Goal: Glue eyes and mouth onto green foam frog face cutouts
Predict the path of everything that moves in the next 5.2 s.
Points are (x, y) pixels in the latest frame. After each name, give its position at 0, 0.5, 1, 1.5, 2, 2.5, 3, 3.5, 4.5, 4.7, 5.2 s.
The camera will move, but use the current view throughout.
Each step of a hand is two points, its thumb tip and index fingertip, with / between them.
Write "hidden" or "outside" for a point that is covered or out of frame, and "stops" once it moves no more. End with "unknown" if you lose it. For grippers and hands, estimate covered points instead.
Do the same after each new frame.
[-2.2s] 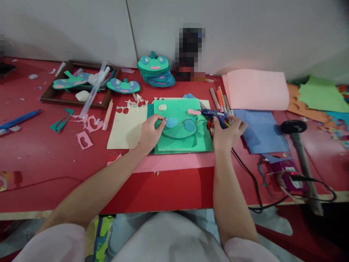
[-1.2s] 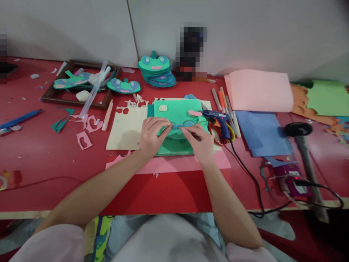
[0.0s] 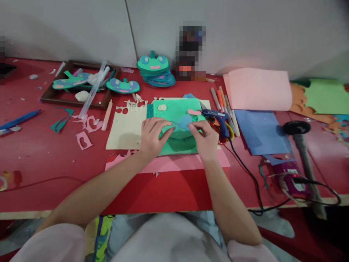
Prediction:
blue foam eye circle: (184, 122) (176, 120) (171, 127) stops
left hand: (172, 129)/(172, 126) (169, 134)/(165, 126) (170, 134)/(164, 126) (169, 135)/(164, 126) (169, 134)/(167, 125) (169, 133)/(170, 127) (176, 142)/(173, 129) (178, 146)/(174, 129) (177, 148)/(174, 130) stops
right hand: (190, 126)/(189, 127) (181, 120)/(181, 122) (175, 126)/(176, 128) (175, 128)/(175, 130) (175, 128)/(175, 130) (175, 129)/(176, 131) (175, 129)/(177, 131) (178, 123)/(180, 126) stops

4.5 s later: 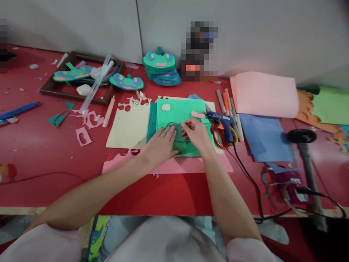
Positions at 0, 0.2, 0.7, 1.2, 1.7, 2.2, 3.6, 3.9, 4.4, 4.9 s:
blue foam eye circle: hidden hidden hidden hidden hidden (191, 129) (192, 129) (192, 129) (192, 120) (187, 124)
left hand: (179, 150)/(177, 131) (179, 150)/(177, 131) (178, 152)/(176, 131) (177, 153)/(177, 131) (178, 154)/(177, 131) (176, 151)/(178, 131) (182, 132)/(180, 132) (185, 134)/(183, 134) (181, 122)/(184, 128) (183, 125)/(182, 129)
right hand: (182, 124)/(183, 126) (182, 124)/(183, 127) (181, 124)/(183, 126) (181, 125)/(182, 127) (182, 125)/(183, 126) (200, 115)/(197, 118) (189, 130)/(193, 130) (191, 131)/(191, 131) (197, 123)/(196, 125) (232, 118)/(227, 120)

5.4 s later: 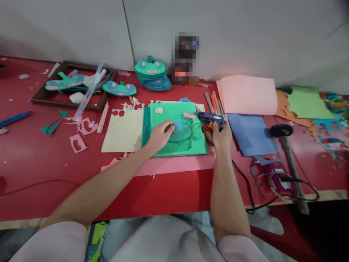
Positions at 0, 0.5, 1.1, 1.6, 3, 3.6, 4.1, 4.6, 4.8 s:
blue hot glue gun: (214, 119) (211, 114) (202, 115) (196, 119) (196, 118) (197, 116) stops
right hand: (215, 123)/(218, 125) (205, 120)/(209, 119) (201, 127)/(206, 118) (199, 129)/(201, 117) (202, 127)/(203, 116) (201, 125)/(202, 116) (197, 127)/(202, 117) (197, 128)/(203, 117) (201, 128)/(204, 116)

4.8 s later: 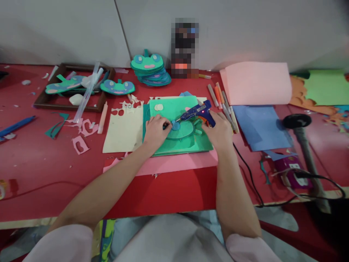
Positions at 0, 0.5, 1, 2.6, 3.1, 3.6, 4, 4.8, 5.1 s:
blue hot glue gun: (200, 110) (202, 111) (201, 112) (225, 99) (243, 105) (233, 110) stops
blue foam eye circle: (176, 126) (176, 125) (175, 125) (176, 125) (175, 125) (176, 125) (175, 118) (174, 115) (171, 114)
left hand: (171, 125)/(170, 126) (171, 125)/(170, 126) (171, 125)/(170, 127) (171, 125)/(170, 126) (171, 125)/(170, 126) (171, 125)/(170, 127) (169, 119)/(168, 120) stops
right hand: (203, 123)/(207, 110) (208, 122)/(208, 111) (209, 121)/(207, 107) (219, 111)/(219, 110) (233, 113)/(242, 114) (217, 112)/(220, 104) (190, 118)/(185, 119) (187, 120)/(184, 118) (173, 127)/(174, 125)

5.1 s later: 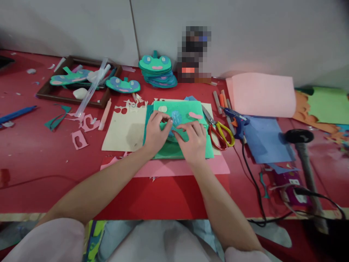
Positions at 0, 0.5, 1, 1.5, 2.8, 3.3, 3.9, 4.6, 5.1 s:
blue foam eye circle: (176, 117) (178, 120) (182, 121) (179, 119) stops
right hand: (176, 130)/(177, 129) (183, 127)/(183, 128) (184, 128)/(180, 127) (195, 124)/(193, 118) (190, 126)/(184, 121) (187, 127)/(182, 120) (189, 126)/(183, 120) (190, 126)/(184, 120) (187, 128)/(183, 120)

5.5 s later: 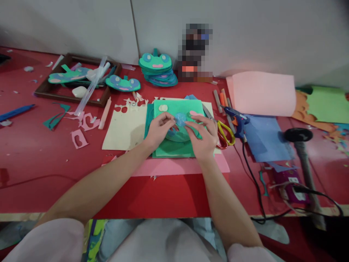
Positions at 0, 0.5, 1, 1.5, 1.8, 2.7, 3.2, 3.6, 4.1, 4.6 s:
blue foam eye circle: (181, 119) (181, 122) (182, 123) (183, 123) (182, 120) (184, 122) stops
left hand: (176, 120)/(174, 122) (175, 117)/(176, 125) (176, 120)/(176, 126) (178, 121)/(178, 126) (177, 119)/(177, 124) (179, 122)/(179, 124) (181, 125)/(182, 127) stops
right hand: (188, 126)/(185, 124) (191, 126)/(187, 125) (191, 127)/(189, 127) (193, 125)/(192, 125) (192, 125)/(193, 120) (201, 122)/(192, 121) (199, 123)/(191, 123) (198, 122)/(191, 124) (189, 126)/(190, 125) (190, 126)/(191, 124)

